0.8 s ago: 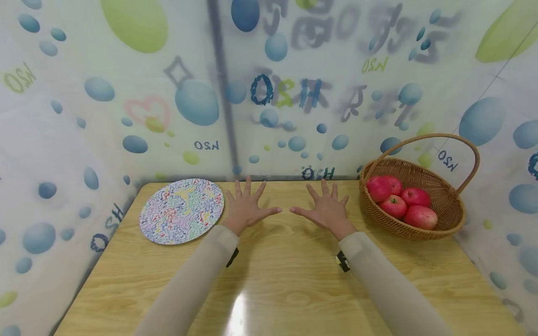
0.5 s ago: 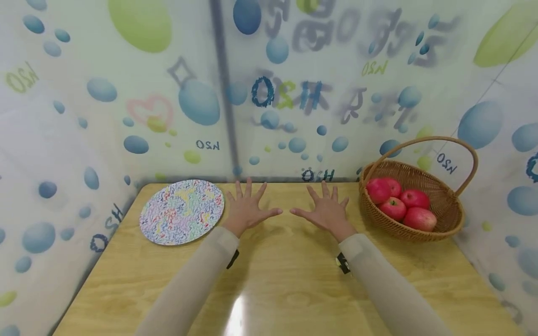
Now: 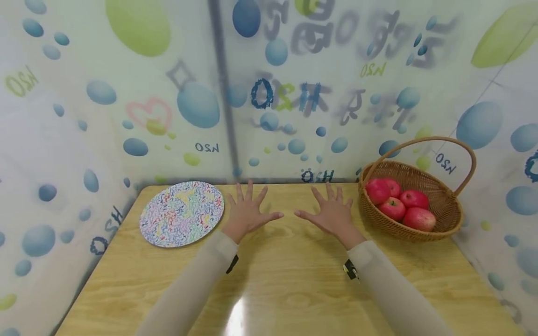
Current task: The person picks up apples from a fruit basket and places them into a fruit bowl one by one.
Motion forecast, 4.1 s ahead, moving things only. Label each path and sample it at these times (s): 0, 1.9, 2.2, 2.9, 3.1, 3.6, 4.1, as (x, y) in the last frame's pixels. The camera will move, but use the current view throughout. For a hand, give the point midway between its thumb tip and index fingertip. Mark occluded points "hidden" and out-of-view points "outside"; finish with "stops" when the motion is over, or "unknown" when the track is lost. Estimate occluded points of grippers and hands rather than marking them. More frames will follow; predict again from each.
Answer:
wicker basket with handle: (411, 200) (410, 201) (411, 202) (397, 200) (390, 200) (367, 200) (341, 198)
left hand: (269, 200) (363, 194) (367, 196) (353, 198) (345, 198) (322, 200) (298, 199)
right hand: (301, 199) (455, 208) (453, 209) (442, 210) (436, 210) (410, 207) (382, 202)

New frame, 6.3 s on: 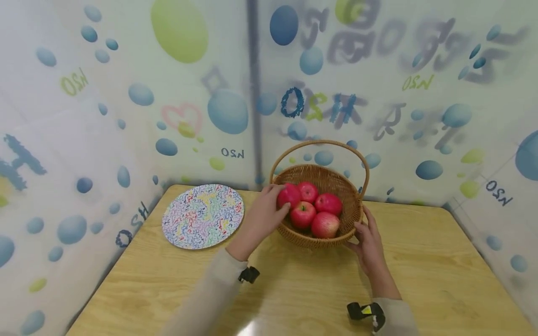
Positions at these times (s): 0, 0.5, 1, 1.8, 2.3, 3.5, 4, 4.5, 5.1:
red apple: (289, 197) (291, 195) hidden hidden (292, 191) (259, 198) (239, 197) (230, 204) (230, 209)
left hand: (284, 195) (298, 195) (300, 195) (297, 195) (299, 192) (251, 193) (231, 190) (220, 197) (220, 201)

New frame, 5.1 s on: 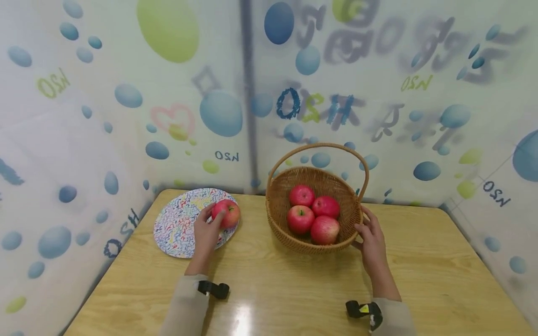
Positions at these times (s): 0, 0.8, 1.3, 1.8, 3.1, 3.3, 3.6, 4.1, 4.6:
left hand: (214, 206) (209, 207) (214, 209) (214, 205) (270, 196) (288, 200) (297, 200) (301, 204) (305, 211)

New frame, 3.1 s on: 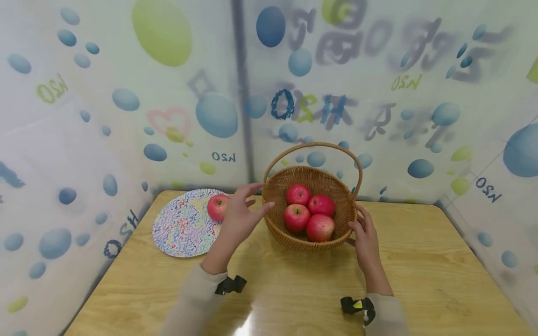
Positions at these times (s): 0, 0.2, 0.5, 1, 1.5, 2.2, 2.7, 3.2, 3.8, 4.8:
left hand: (265, 195) (283, 199) (292, 199) (296, 203) (300, 209) (296, 210) (296, 215) (296, 215) (299, 208) (295, 206)

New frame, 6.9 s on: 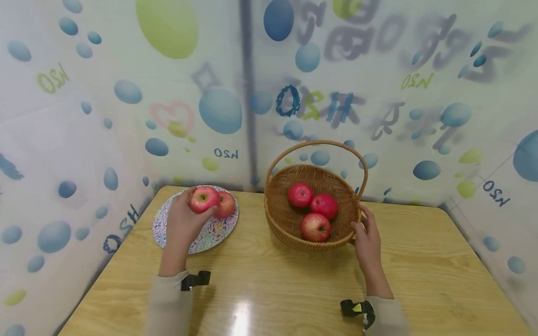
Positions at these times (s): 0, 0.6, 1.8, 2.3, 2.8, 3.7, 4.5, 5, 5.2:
red apple: (204, 201) (194, 205) stops
left hand: (200, 198) (189, 201) (186, 204) (186, 203) (202, 190) (294, 220) (317, 226) stops

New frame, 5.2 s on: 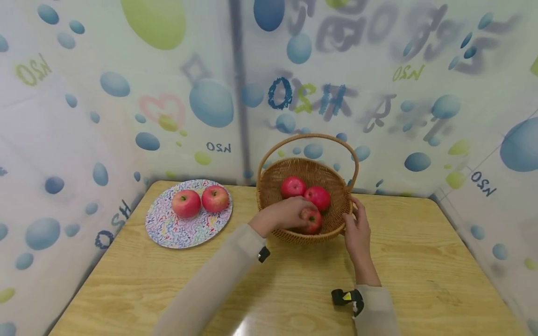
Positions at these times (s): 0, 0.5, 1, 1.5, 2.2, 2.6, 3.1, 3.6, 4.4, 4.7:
red apple: (309, 220) (305, 218) (304, 217) (306, 213) (310, 200) (304, 193) (303, 192) (297, 193) (258, 201) (241, 198)
left hand: (310, 219) (305, 214) (304, 213) (306, 209) (308, 196) (301, 187) (301, 189) (297, 190) (256, 199) (238, 196)

